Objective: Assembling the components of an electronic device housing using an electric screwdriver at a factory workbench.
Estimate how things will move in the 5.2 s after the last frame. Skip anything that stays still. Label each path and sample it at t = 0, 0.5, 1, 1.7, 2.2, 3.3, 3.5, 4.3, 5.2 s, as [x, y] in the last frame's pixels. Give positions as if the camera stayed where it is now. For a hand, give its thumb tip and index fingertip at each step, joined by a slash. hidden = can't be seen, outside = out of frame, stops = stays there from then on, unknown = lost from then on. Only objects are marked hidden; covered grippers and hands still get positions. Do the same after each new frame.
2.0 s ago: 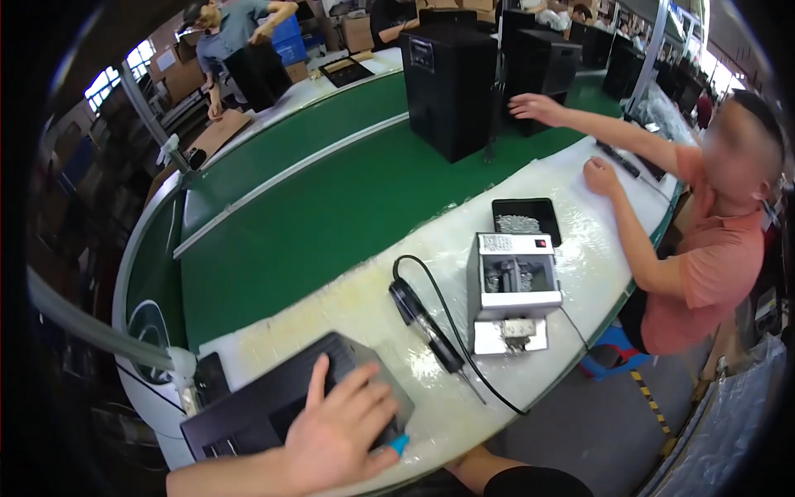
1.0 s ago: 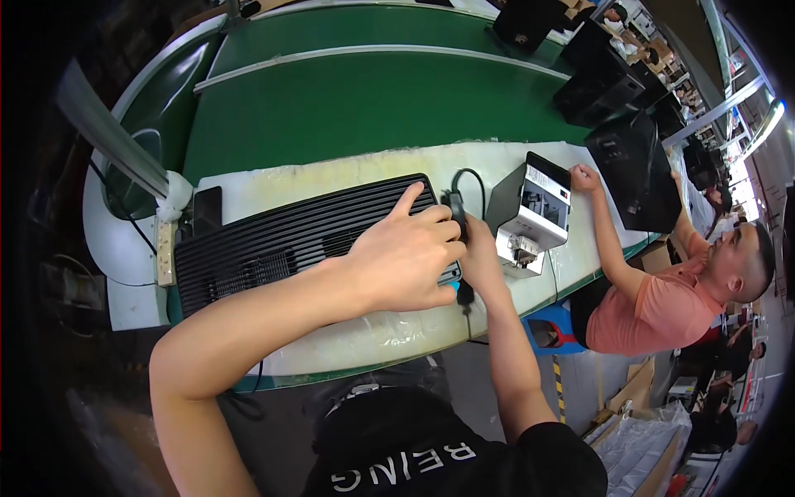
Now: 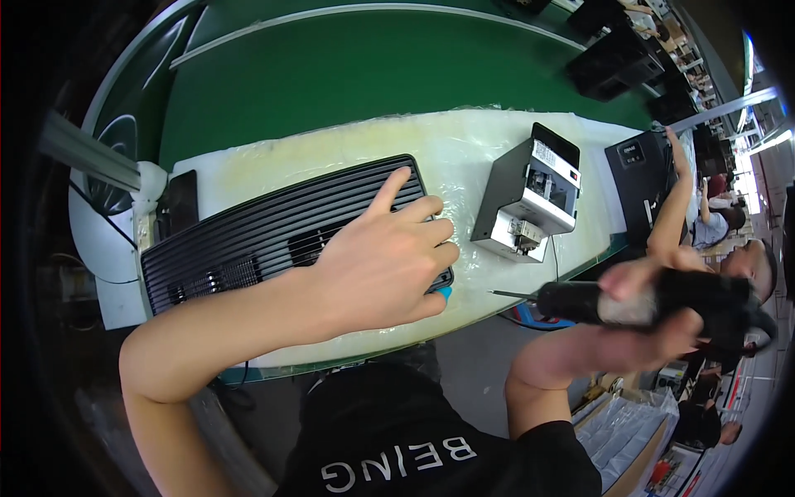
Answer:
black ribbed device housing: [288, 242] [292, 243] [287, 243] [325, 220] [331, 239] [333, 239] [326, 239] [365, 226] [374, 213]
black corded electric screwdriver: [640, 304] [631, 304] [612, 316] [606, 243] [615, 391] [527, 442] [694, 334] [630, 298] outside
left hand: [428, 290]/[433, 256] [432, 296]/[432, 264] [438, 289]/[435, 259] [430, 291]/[466, 228] [335, 328]/[319, 263] [319, 332]/[304, 280] [249, 338]/[231, 306] [302, 348]/[273, 300] [305, 338]/[294, 300]
right hand: [682, 324]/[678, 252] [694, 371]/[693, 268] [676, 406]/[678, 276] [614, 235]/[645, 224] unknown

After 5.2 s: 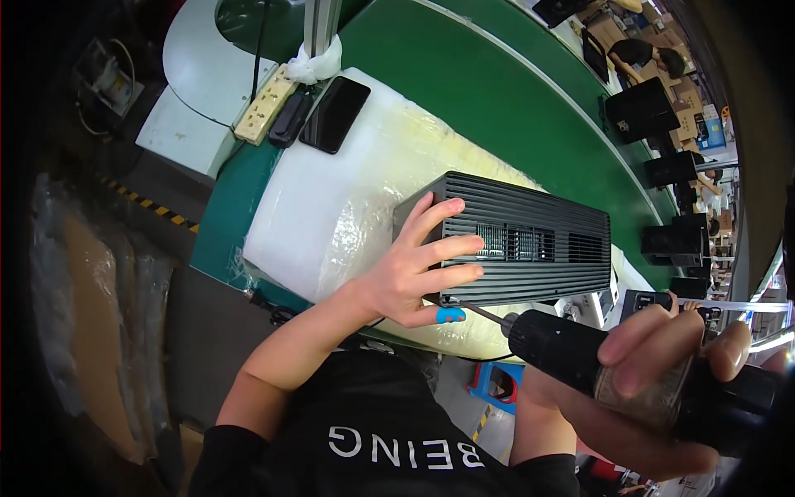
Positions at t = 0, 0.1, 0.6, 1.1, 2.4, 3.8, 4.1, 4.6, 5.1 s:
black ribbed device housing: [512, 242] [511, 243] [514, 246] [509, 243] [495, 265] [429, 293] [437, 294] [423, 298] [421, 306]
black corded electric screwdriver: [640, 376] [633, 374] [619, 366] [613, 357] [585, 358] [584, 361] [631, 383] [638, 340] [690, 322]
left hand: [458, 304]/[477, 271] [457, 305]/[477, 271] [454, 307]/[476, 276] [458, 306]/[475, 273] [339, 190]/[350, 130] [330, 125]/[332, 135] [543, 284]/[559, 249] [551, 315]/[567, 296] [549, 317]/[560, 308]
right hand: [613, 464]/[720, 317] [587, 465]/[710, 317] [651, 445]/[681, 325] [703, 446]/[743, 290] [606, 360]/[594, 326] [608, 366]/[599, 325] [647, 393]/[653, 374] [654, 346]/[665, 336] [734, 350]/[739, 302]

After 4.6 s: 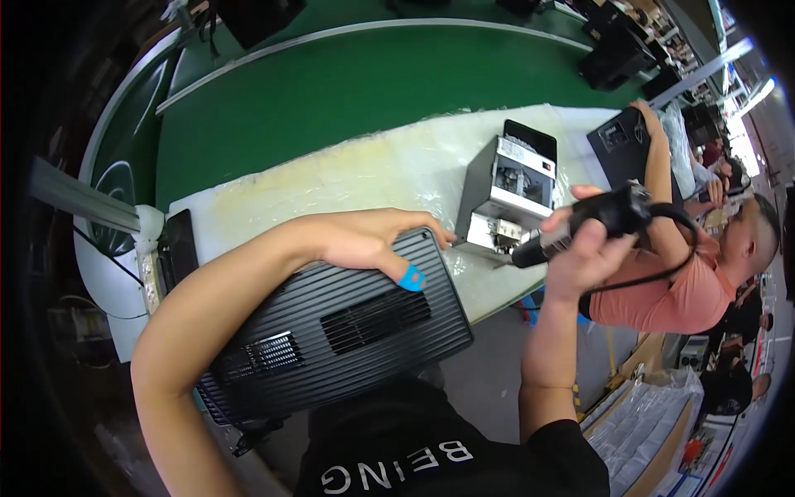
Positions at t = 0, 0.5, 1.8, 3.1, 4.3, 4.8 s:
black ribbed device housing: [333, 329] [344, 332] [337, 331] [340, 330] [348, 270] [365, 287]
black corded electric screwdriver: [580, 227] [616, 170] [584, 230] [160, 281] [592, 249] [120, 347]
left hand: [415, 286]/[449, 234] [422, 285]/[451, 254] [400, 280]/[418, 217] [281, 304]/[292, 298] [210, 350]/[205, 317] [248, 338]/[235, 312]
right hand: [607, 227]/[629, 186] [771, 181]/[700, 45] [600, 225]/[625, 202] unknown

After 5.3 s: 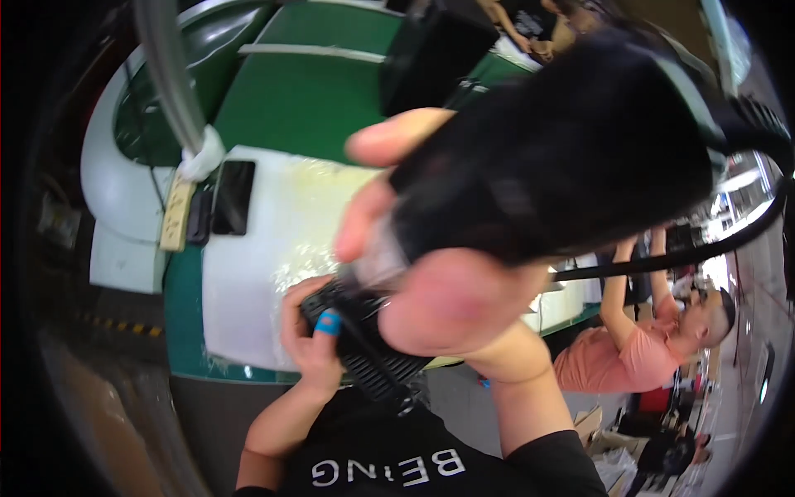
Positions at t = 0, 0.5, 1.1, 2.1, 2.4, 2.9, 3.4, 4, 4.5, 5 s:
black ribbed device housing: [379, 342] [388, 337] [417, 294] [442, 282] [444, 296] [429, 302] [419, 310] [444, 285] [448, 266] [424, 268]
black corded electric screwdriver: [528, 174] [443, 156] [635, 249] [647, 298] [559, 263] [476, 264] [439, 268] [642, 298] [504, 344] [481, 343]
left hand: [329, 314]/[319, 286] [329, 312]/[322, 281] [326, 315]/[325, 275] [366, 306]/[342, 262] [376, 310]/[353, 266] [381, 310]/[358, 267] [379, 310]/[356, 267] [358, 316]/[348, 270] [384, 214]/[391, 218] [508, 178]/[480, 196]
right hand: [439, 266]/[475, 81] [384, 203]/[470, 103] [740, 276]/[680, 149] [712, 307]/[689, 246] [733, 272]/[596, 118] [590, 326]/[518, 97] [529, 311]/[533, 68] [699, 305]/[690, 227] [526, 340]/[494, 322] [498, 331]/[460, 324]

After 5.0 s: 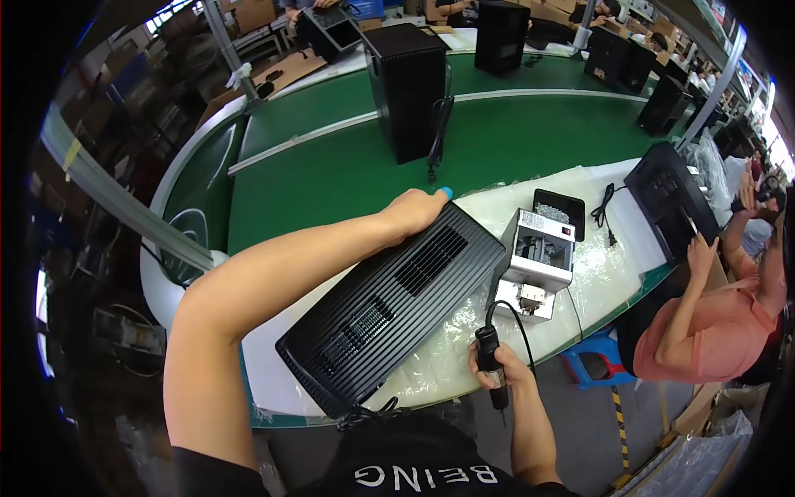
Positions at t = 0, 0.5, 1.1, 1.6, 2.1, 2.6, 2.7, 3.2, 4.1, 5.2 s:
black ribbed device housing: [391, 311] [357, 294] [342, 283] [348, 265] [324, 157] [317, 135] [316, 129] [321, 129] [346, 117] [346, 117]
black corded electric screwdriver: [492, 367] [490, 369] [488, 365] [489, 368] [482, 354] [485, 350] [487, 350] [480, 347] stops
left hand: [445, 193]/[434, 221] [361, 173]/[367, 195] [265, 366]/[274, 349] [291, 338]/[278, 318] [256, 126]/[272, 131] [260, 114]/[269, 117] [275, 108]/[284, 112] [287, 88]/[305, 96] [336, 196]/[344, 189] [335, 258]/[339, 245]
right hand: [504, 352]/[470, 351] [499, 352]/[467, 348] [496, 351]/[466, 345] [490, 350]/[465, 347] [479, 338]/[455, 336] [482, 335]/[455, 332] [485, 335]/[459, 331] [476, 324]/[453, 320] [479, 331]/[455, 323] [470, 327]/[468, 329]

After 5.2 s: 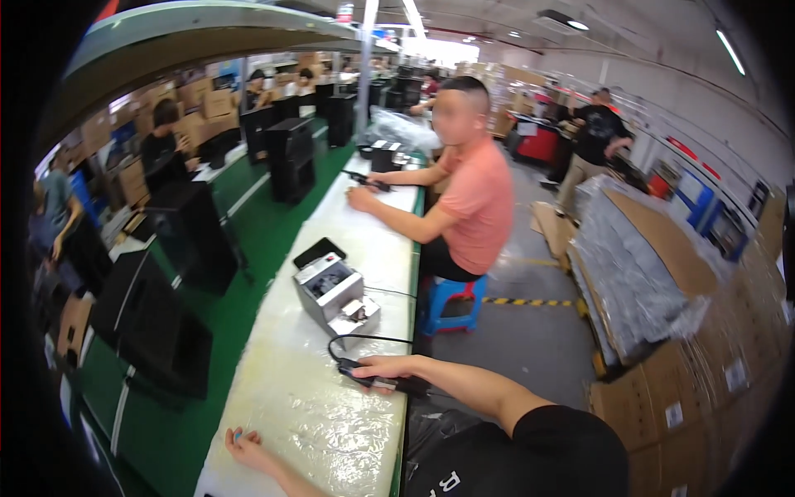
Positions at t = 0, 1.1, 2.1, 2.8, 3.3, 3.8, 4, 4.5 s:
black corded electric screwdriver: [376, 376] [302, 362] [302, 362] [302, 362] [302, 362] [302, 362] [302, 362] [313, 370]
left hand: [238, 440]/[229, 430] [241, 446]/[239, 443] [239, 441]/[241, 435] [257, 402]/[261, 393] [244, 397]/[247, 391] [240, 437]/[240, 438] [226, 442]/[221, 436] [250, 436]/[242, 429]
right hand: [352, 372]/[356, 378] [236, 437]/[237, 439] [237, 429]/[237, 437] [231, 432]/[237, 443] [229, 447]/[227, 443] [234, 435]/[237, 442] [262, 394]/[258, 380] [302, 380]/[296, 368]

